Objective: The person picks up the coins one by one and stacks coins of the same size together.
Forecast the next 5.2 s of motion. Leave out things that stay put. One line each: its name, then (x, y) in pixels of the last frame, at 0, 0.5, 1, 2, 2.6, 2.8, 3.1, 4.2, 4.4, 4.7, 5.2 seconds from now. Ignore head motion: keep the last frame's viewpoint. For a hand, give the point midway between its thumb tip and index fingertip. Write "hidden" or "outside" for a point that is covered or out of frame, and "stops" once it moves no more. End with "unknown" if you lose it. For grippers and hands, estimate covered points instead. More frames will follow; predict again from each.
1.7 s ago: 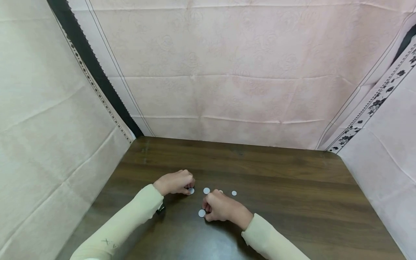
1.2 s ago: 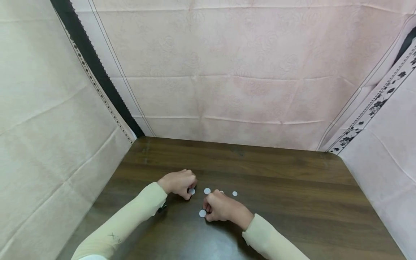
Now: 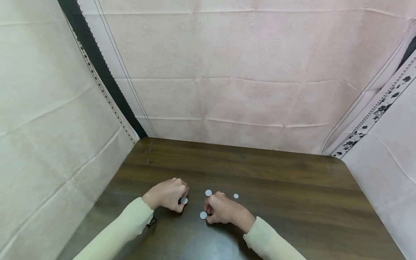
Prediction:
medium silver coin: (185, 201) (181, 209) (180, 212) stops
left hand: (180, 203) (176, 211) (175, 214) stops
right hand: (205, 217) (205, 217) (205, 217) (207, 194) (206, 194) (206, 195) (207, 195) (209, 196) (210, 196) (209, 196) (204, 199)

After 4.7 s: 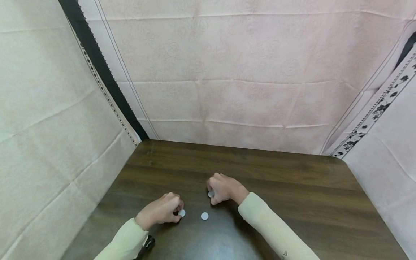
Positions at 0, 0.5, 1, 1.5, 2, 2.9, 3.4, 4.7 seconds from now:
medium silver coin: (211, 194) (206, 197) (198, 203) (190, 208) (186, 211) (183, 212) stops
right hand: (210, 196) (205, 199) (197, 205) (190, 211) (185, 214) stops

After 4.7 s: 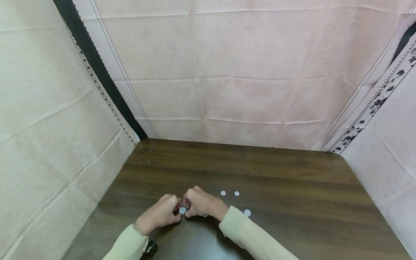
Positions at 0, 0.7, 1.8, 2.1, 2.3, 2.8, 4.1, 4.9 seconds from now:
small silver coin: (223, 193) (223, 193) (223, 193) (223, 193) (223, 193) (222, 194) (226, 208) (227, 212)
right hand: (184, 212) (190, 208) (222, 196) (222, 194) (222, 194) (222, 194) (228, 210) (228, 214)

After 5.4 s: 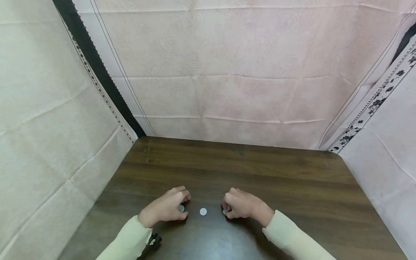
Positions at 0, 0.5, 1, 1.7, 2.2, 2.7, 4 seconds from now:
left hand: (187, 207) (210, 208) (218, 211) (221, 212) stops
right hand: (224, 213) (224, 212) (227, 213) (226, 214) (225, 214) (231, 200) (234, 191)

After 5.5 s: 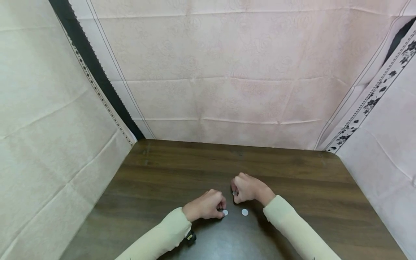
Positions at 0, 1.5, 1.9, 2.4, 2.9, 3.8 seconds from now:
small silver coin: (234, 194) (234, 203) (232, 208) (228, 210) stops
right hand: (234, 195) (233, 205) (232, 208) (230, 212) stops

